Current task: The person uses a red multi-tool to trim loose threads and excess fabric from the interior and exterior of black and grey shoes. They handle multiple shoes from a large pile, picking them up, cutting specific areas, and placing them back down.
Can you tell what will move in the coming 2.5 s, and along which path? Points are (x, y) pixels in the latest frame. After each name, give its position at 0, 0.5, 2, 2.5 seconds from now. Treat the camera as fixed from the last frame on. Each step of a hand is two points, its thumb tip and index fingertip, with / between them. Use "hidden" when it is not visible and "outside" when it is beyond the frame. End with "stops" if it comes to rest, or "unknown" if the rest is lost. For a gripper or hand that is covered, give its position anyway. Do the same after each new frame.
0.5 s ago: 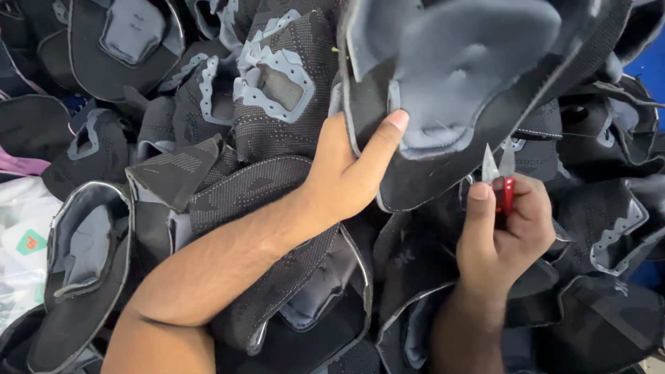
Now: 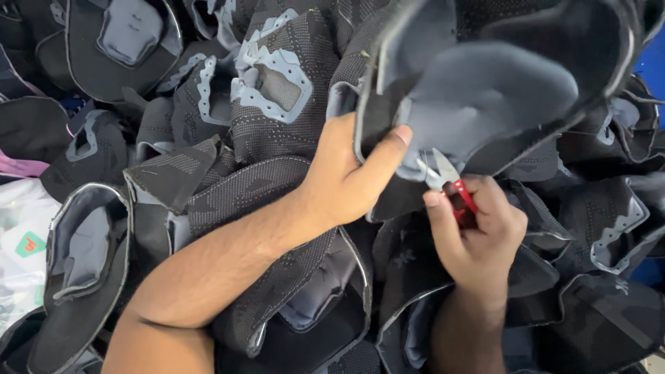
black and grey shoe upper: (483, 99) (475, 101) (456, 88) (433, 69)
red thread snips: (452, 190) (550, 206) (554, 198) (523, 186)
left hand: (401, 131)/(394, 150) (397, 134)/(399, 148) (417, 152)/(438, 116) (419, 152)/(420, 99)
right hand: (434, 190)/(451, 195) (551, 218)/(518, 214) (552, 185)/(526, 155) (485, 183)/(508, 174)

